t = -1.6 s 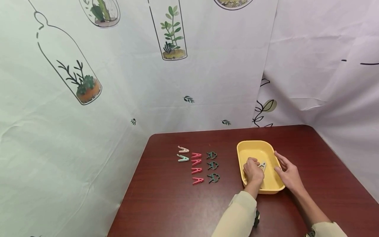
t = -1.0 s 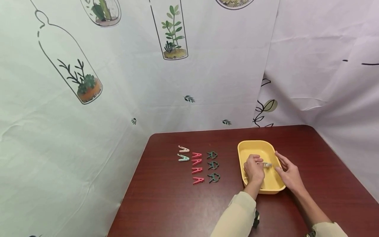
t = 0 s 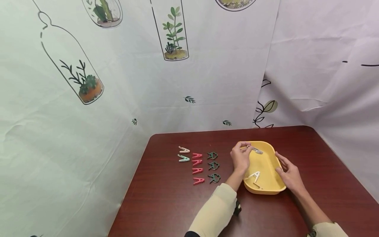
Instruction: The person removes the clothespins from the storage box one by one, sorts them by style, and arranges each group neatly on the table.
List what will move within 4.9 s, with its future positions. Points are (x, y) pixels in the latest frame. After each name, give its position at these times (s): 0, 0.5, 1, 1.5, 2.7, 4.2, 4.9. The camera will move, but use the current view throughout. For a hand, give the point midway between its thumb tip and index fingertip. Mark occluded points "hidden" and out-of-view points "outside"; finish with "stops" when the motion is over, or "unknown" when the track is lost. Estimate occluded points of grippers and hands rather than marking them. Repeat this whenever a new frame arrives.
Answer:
pale grey clothespin: (257, 151) (230, 144) (208, 148) (192, 159) (184, 167) stops
left hand: (251, 146) (224, 141) (199, 147) (182, 157) (175, 165) (210, 140) (248, 158)

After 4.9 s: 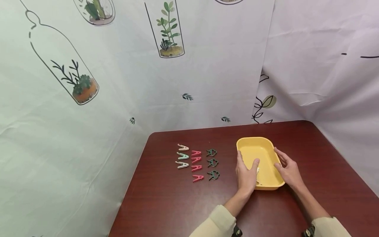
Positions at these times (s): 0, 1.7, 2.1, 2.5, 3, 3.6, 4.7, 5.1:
white clothespin: hidden (263, 176) (266, 176) (269, 174) (269, 170) (261, 166) (213, 160) (196, 167)
left hand: (246, 155) (261, 172) (265, 175) (268, 172) (268, 166) (260, 162) (211, 158) (194, 164)

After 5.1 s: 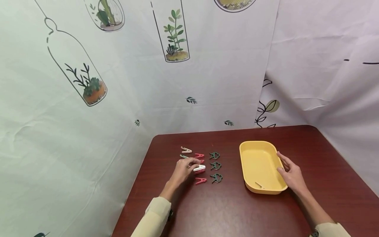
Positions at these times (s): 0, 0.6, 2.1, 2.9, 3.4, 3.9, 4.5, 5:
white clothespin: (199, 169) (187, 175) stops
left hand: (197, 166) (185, 174) (188, 156) (222, 147) (247, 156) (260, 167) (262, 182) (262, 183)

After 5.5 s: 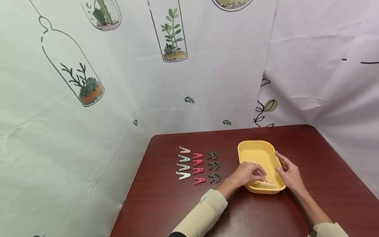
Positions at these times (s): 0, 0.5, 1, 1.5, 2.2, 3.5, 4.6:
pale yellow clothespin: (265, 184) (266, 175) (249, 167) (223, 168) (195, 180) (187, 183) hidden
left hand: (265, 180) (262, 174) (246, 170) (219, 171) (190, 183) (181, 191) unknown

